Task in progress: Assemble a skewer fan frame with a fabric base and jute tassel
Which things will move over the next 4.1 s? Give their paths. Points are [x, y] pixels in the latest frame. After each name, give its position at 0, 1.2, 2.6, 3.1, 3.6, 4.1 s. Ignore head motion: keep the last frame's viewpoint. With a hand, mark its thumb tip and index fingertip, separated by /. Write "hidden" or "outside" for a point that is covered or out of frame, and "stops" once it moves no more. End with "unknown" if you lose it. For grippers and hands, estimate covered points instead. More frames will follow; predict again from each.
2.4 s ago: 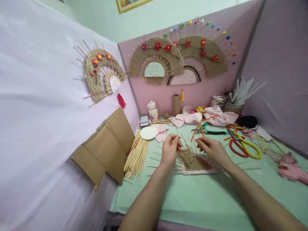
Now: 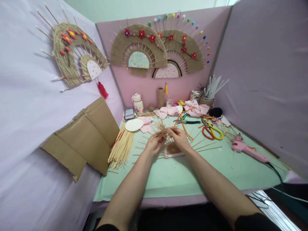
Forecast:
jute twine tassel: [161, 132] [161, 132] [158, 133] [159, 133] [168, 136] [172, 138]
right hand: [166, 129]/[165, 126] [166, 130]/[166, 126] [169, 127]/[167, 125] [172, 125]/[170, 123] [169, 127]/[167, 124] [168, 129]/[164, 128]

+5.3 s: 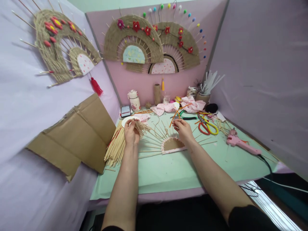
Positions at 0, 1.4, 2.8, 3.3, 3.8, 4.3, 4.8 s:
jute twine tassel: [139, 127] [147, 132] [163, 135] [164, 137] [164, 139] [165, 142] [169, 142]
left hand: [134, 118]/[131, 120] [143, 122]/[144, 122] [164, 133]/[159, 127] [163, 133]/[163, 128] [164, 134]/[164, 129] [167, 134]/[165, 129] [171, 129]/[167, 130]

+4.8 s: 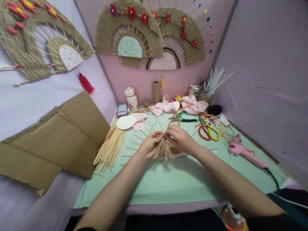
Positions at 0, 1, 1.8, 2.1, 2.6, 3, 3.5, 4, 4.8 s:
jute twine tassel: [164, 149] [160, 130] [158, 130] [158, 129] [158, 129] [156, 126] [165, 140] [168, 144] [163, 143]
pink hot glue gun: [245, 153] [245, 153] [245, 153] [245, 153] [245, 153] [245, 153] [245, 153] [245, 153] [239, 147]
left hand: [166, 135]/[162, 135] [158, 126]/[157, 123] [155, 127]/[157, 127] [155, 127]/[157, 126] [155, 127]/[158, 127] [159, 126]/[159, 123] [171, 128]/[166, 132] [173, 130]/[168, 135] [167, 131]/[162, 135]
right hand: [165, 136]/[166, 139] [162, 121]/[163, 124] [159, 123]/[159, 126] [158, 123]/[159, 125] [158, 124]/[157, 125] [163, 124]/[163, 126] [170, 129]/[170, 133] [174, 131]/[173, 132] [229, 141]/[229, 136]

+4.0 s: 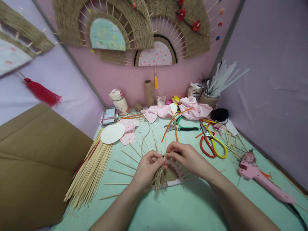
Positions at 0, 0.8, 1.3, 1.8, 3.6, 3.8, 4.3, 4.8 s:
jute twine tassel: [161, 175] [155, 173] [155, 175] [158, 178] [158, 179] [154, 176] stops
pink hot glue gun: [260, 178] [252, 168] [240, 172] [225, 176] hidden [262, 176] [252, 182] [252, 182]
left hand: [168, 156]/[162, 159] [160, 157]/[154, 157] [161, 156]/[156, 157] [164, 159]/[159, 160] [163, 159]/[159, 161] [160, 157]/[155, 158] stops
right hand: [169, 153]/[168, 155] [242, 165]/[241, 156] unknown

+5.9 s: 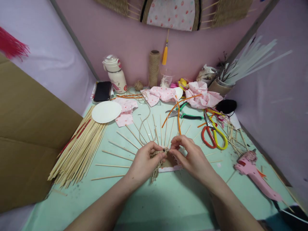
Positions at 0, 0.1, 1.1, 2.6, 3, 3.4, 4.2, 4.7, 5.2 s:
jute twine tassel: [156, 164] [157, 164] [158, 161] [162, 173] [162, 172] [165, 176] [163, 155] [164, 156] [165, 164]
left hand: [168, 153]/[163, 153] [167, 153]/[164, 154] [166, 151]/[167, 151] [174, 154]/[172, 156] [171, 150]/[172, 152] [174, 155]/[174, 163] [152, 136]/[152, 140] [153, 135]/[153, 143] [170, 150]/[157, 153]
right hand: [172, 148]/[172, 147] [172, 149]/[172, 146] [173, 150]/[172, 146] [171, 154]/[170, 156] [172, 151]/[168, 147] [172, 153]/[168, 155] [170, 159]/[166, 145] [174, 146]/[170, 149] [162, 165]/[165, 153]

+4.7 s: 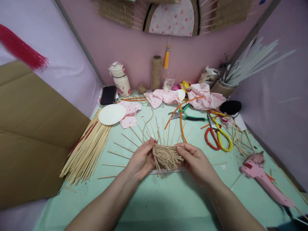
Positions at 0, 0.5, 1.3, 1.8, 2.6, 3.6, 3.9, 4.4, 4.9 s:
jute twine tassel: [167, 157] [167, 164] [173, 170] [168, 169] [168, 160] [176, 175] [177, 176] [174, 173] [170, 164]
left hand: [155, 136]/[156, 143] [172, 150]/[160, 154] [166, 146]/[171, 146] [165, 146]/[163, 153] [166, 145]/[163, 143] [176, 160]/[169, 140] [177, 163]/[172, 142] [178, 159]/[170, 145] [169, 151]/[163, 149]
right hand: [176, 146]/[173, 150] [164, 165]/[168, 153] [171, 156]/[173, 157] [172, 154]/[168, 160] [173, 156]/[175, 149] [175, 152]/[174, 159] [176, 154]/[177, 162] [176, 149]/[170, 151] [170, 169]/[178, 170]

